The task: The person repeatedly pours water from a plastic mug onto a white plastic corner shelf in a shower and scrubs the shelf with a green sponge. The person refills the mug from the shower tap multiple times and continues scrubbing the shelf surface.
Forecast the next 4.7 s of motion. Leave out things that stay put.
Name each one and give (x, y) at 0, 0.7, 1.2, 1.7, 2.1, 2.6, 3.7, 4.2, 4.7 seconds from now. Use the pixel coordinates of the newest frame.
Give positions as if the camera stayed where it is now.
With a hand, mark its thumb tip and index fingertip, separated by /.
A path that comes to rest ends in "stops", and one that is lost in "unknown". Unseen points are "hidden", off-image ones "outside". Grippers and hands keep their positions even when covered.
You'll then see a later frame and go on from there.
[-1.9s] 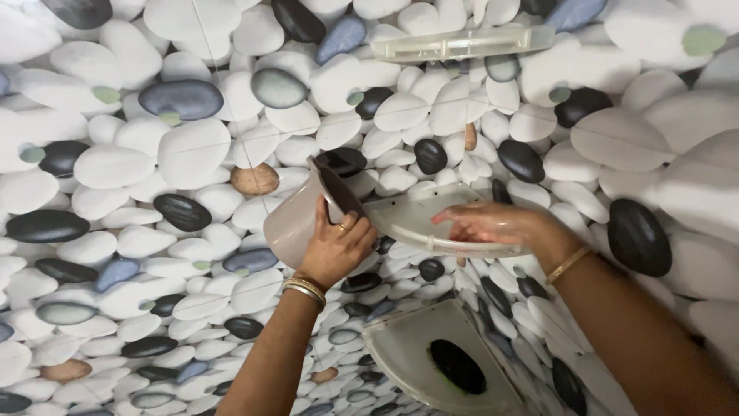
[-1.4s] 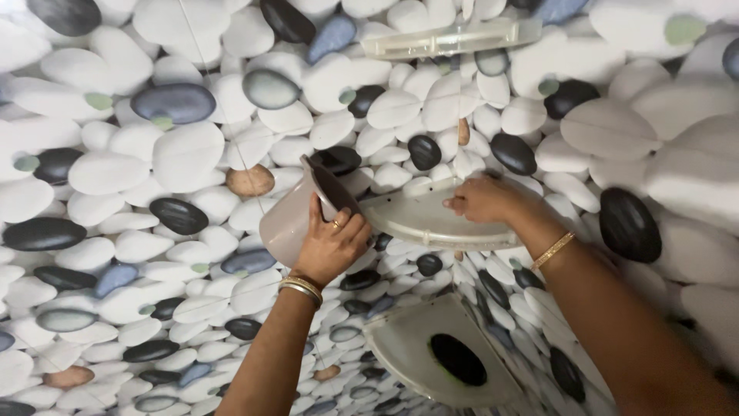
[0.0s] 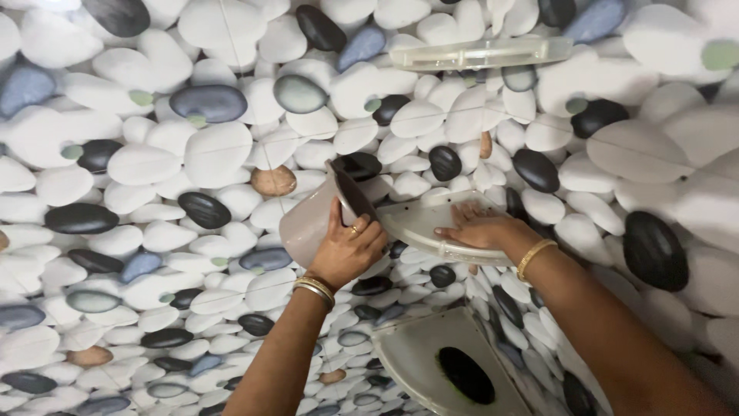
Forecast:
taupe plastic mug: (326, 220) (325, 226) (324, 209) (347, 211) (349, 219) (365, 243) outside outside outside
left hand: (379, 247)/(381, 235) (375, 254)/(373, 240) (376, 237)/(373, 224) (390, 229)/(394, 221) (388, 244)/(388, 236) (397, 274)/(399, 263) outside outside outside
right hand: (439, 234)/(455, 206) (380, 206)/(368, 205) (456, 222)/(462, 212) (536, 264)/(556, 222) (512, 270)/(536, 230) (488, 272)/(493, 238) outside outside outside

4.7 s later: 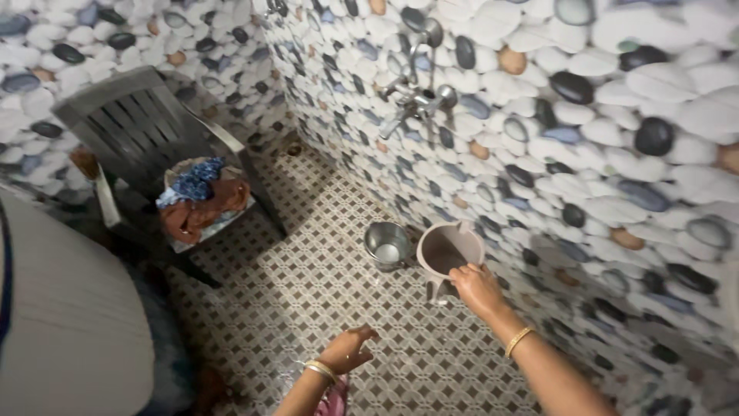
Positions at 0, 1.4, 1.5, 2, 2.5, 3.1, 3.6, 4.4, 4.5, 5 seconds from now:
taupe plastic mug: (450, 255) (397, 221) (397, 220) (403, 239) (409, 259) (413, 260) (402, 250) (387, 185) (379, 177) (378, 154)
chrome tap lever handle: (434, 104) (434, 104) (434, 104) (434, 104) (434, 104) (434, 104) (434, 104) (434, 104) (430, 85) (432, 96)
left hand: (372, 354)/(375, 333) (384, 246)/(387, 231) (385, 242)/(389, 229) (394, 247)/(398, 236) (405, 248)/(406, 241) (405, 247)/(406, 243) (403, 240)/(406, 237) (373, 205)/(381, 195) (368, 198)/(375, 187) (368, 170)/(374, 166)
right hand: (451, 282)/(456, 282) (399, 233)/(399, 235) (399, 233)/(400, 234) (404, 238)/(404, 238) (408, 242)/(406, 240) (411, 255)/(412, 243) (407, 245)/(403, 236) (413, 127)/(417, 131) (416, 103)/(422, 111) (422, 103)/(420, 111)

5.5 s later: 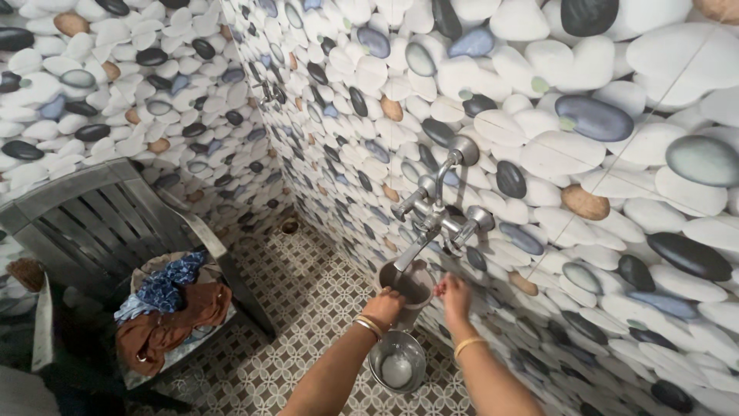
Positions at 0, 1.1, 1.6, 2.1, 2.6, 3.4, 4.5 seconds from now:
taupe plastic mug: (405, 289) (398, 298) (399, 301) (399, 298) (403, 300) (411, 323) outside
chrome tap lever handle: (466, 231) (466, 231) (466, 231) (466, 231) (470, 237) (487, 229) (487, 229)
left hand: (393, 307)/(399, 302) (384, 324)/(394, 306) (383, 324)/(394, 306) (385, 322)/(395, 304) (390, 322)/(398, 305) (395, 345)/(403, 336) outside
right hand: (450, 266)/(443, 276) (410, 285)/(400, 279) (416, 290)/(410, 283) (451, 259)/(441, 254) (455, 241)/(462, 243) (431, 315)/(464, 281) outside

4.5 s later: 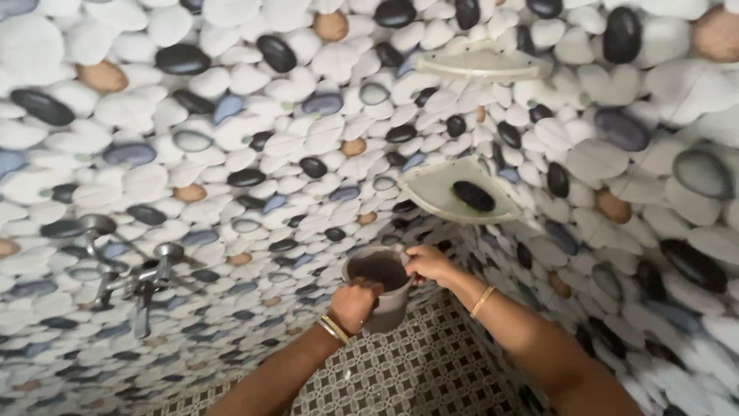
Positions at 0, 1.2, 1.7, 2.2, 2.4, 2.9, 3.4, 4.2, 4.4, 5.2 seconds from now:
taupe plastic mug: (379, 287) (413, 46) (365, 76) (382, 94) (388, 96) (392, 96) (394, 98) (388, 103) (387, 110) outside
left hand: (370, 299)/(377, 292) (400, 6)/(411, 3) (345, 48)/(362, 32) (364, 60)/(373, 56) (375, 57)/(382, 55) (380, 58)/(388, 57) (383, 59)/(391, 56) (375, 71)/(382, 69) (377, 71)/(388, 68) outside
right hand: (406, 268)/(404, 267) (443, 86)/(447, 67) (456, 51)/(458, 51) (429, 73)/(419, 72) (434, 72)/(422, 77) (453, 80)/(450, 82) (409, 83)/(414, 82) (438, 79)/(439, 81) (438, 79)/(439, 85) (398, 12)/outside

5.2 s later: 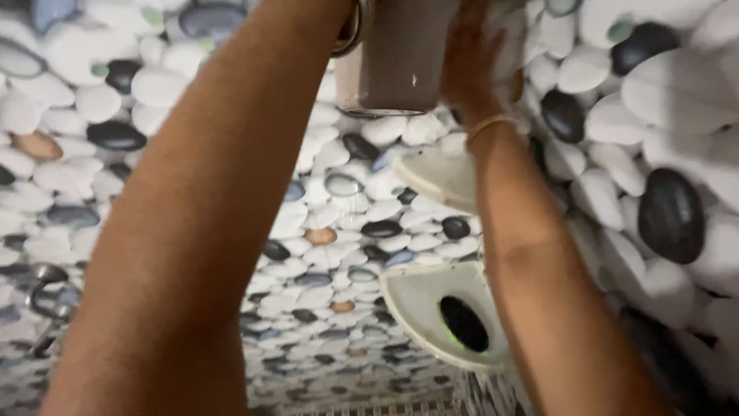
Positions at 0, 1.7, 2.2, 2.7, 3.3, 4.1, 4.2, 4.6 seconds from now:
taupe plastic mug: (390, 55) (366, 175) (362, 135) (358, 97) (347, 141) (346, 145) (347, 145) (350, 149)
left hand: (364, 30)/(374, 23) (383, 105)/(388, 98) unknown
right hand: (419, 87)/(421, 65) (501, 140)/(502, 105) (404, 77)/(401, 31) (406, 144)/(407, 86) (432, 166)/(447, 162) (418, 158)/(418, 162) (432, 150)/(429, 155) (444, 149)/(434, 150)

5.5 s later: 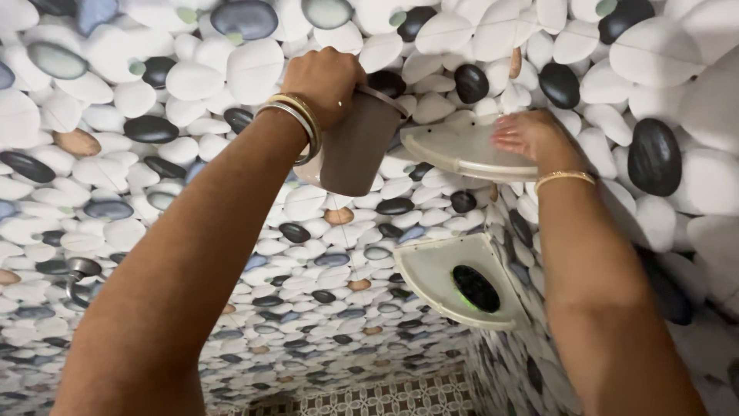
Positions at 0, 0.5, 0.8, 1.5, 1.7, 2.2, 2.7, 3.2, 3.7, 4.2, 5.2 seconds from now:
taupe plastic mug: (354, 141) (350, 145) (357, 145) (400, 186) (412, 240) (474, 296) (472, 306) (444, 216) (417, 300) (480, 254) (503, 267)
left hand: (341, 92)/(358, 86) (337, 98)/(351, 91) (345, 97)/(361, 88) (404, 139)/(414, 136) (427, 200)/(429, 198) (442, 277)/(457, 261) (422, 232)/(439, 214) (428, 179)/(437, 161) (420, 224)/(441, 219) (522, 211)/(526, 193) (562, 236)/(561, 205)
right hand: (511, 115)/(499, 124) (425, 138)/(418, 140) (480, 157)/(474, 165) (506, 175)/(505, 152) (490, 235)/(495, 199) (486, 301)/(497, 282) (455, 281)/(479, 275) (439, 218)/(461, 208) (420, 295)/(447, 299) (470, 235)/(501, 237) (513, 225)/(543, 245)

